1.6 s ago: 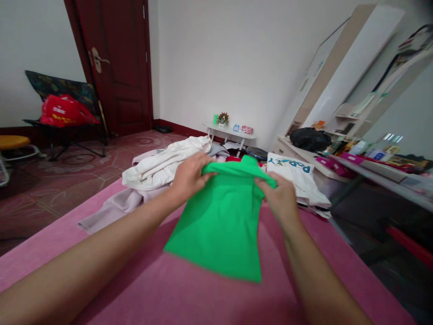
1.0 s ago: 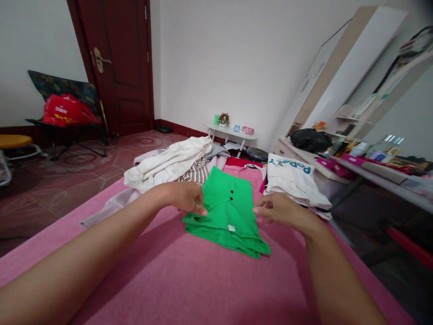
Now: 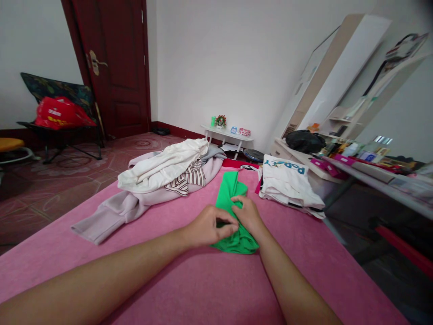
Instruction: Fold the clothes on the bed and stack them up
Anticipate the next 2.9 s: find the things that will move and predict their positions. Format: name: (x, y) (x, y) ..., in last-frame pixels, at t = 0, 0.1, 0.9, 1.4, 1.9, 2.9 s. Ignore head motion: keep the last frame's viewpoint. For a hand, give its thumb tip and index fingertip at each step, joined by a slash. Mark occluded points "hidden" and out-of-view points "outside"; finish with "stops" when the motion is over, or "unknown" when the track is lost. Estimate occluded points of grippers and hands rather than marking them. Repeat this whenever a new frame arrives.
green buttoned top: (232, 212) (232, 217) (228, 212) (295, 153) (291, 178) (286, 179)
left hand: (238, 227)/(239, 231) (227, 205)/(227, 216) (211, 204)/(217, 205) (214, 212)/(225, 215) (216, 212)/(226, 214) (209, 205)/(218, 203)
right hand: (233, 207)/(230, 199) (235, 207)/(229, 204) (231, 195)/(232, 195) (295, 152)/(295, 144) (305, 169)/(309, 169) (229, 199)/(227, 195)

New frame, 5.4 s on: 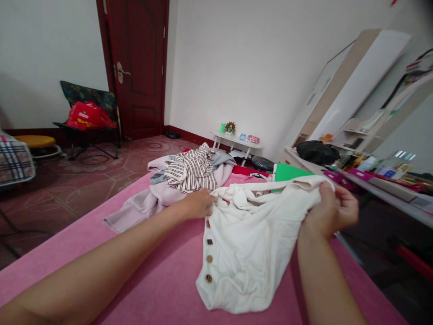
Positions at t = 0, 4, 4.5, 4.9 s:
white long-sleeved top: (252, 239) (239, 231) stops
left hand: (209, 212)/(218, 203) (224, 208)/(229, 208) stops
right hand: (326, 184)/(334, 188) (254, 203)/(254, 206) stops

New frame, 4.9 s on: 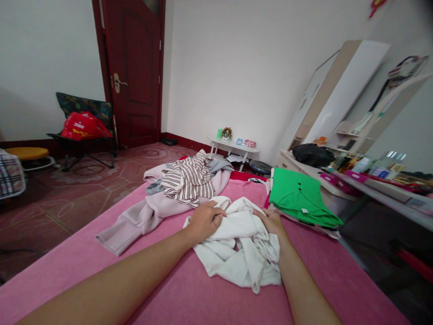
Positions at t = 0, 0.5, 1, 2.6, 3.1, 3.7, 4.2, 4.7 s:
white long-sleeved top: (238, 241) (238, 242) (238, 242) (247, 223) (243, 225) (247, 227) (244, 254) (226, 266)
left hand: (221, 216)/(226, 217) (221, 215)/(227, 216) (219, 216)/(225, 209) (196, 158)/(200, 145) (186, 255)/(202, 244) (210, 238)/(244, 227) (172, 251)/(180, 267) (158, 272)/(170, 272)
right hand: (254, 210)/(253, 214) (254, 210)/(254, 215) (255, 210)/(253, 214) (306, 195)/(318, 184) (298, 293)/(286, 265) (301, 279)/(281, 255) (323, 283)/(304, 263) outside

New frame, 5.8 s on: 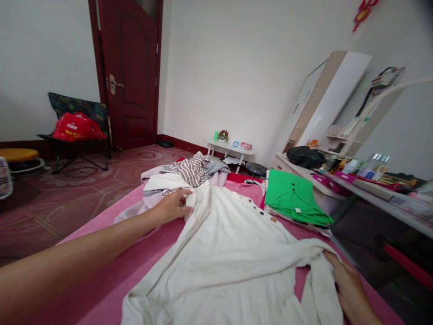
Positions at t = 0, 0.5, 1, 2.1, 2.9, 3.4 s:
white long-sleeved top: (230, 257) (251, 256) (234, 264) (230, 252) stops
left hand: (192, 208)/(193, 194) outside (173, 162)/(170, 161) (224, 197)/(221, 198) (234, 197)/(232, 190) (232, 218)/(231, 206)

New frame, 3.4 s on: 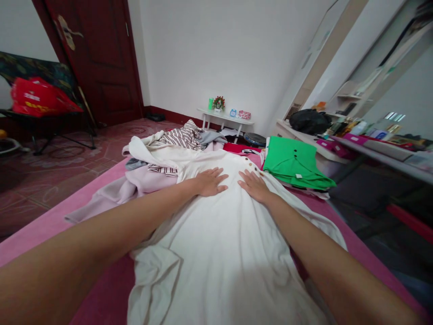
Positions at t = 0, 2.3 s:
left hand: (229, 188)/(228, 176) (228, 222)/(229, 199)
right hand: (239, 181)/(240, 173) (322, 203)/(318, 198)

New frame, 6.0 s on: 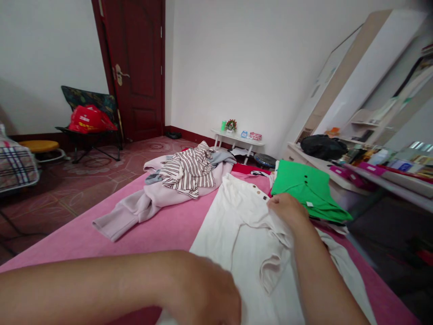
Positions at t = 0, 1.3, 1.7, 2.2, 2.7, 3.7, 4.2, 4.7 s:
white long-sleeved top: (247, 248) (232, 233) (232, 234) (235, 248) (235, 248) (242, 265) (251, 263) (249, 266)
right hand: (269, 201)/(268, 203) (229, 181)/(224, 178) (233, 173)/(234, 175) (228, 183)/(231, 174) (233, 206)/(235, 196) (284, 229)/(286, 230) (319, 220)/(321, 215) (337, 217)/(343, 221)

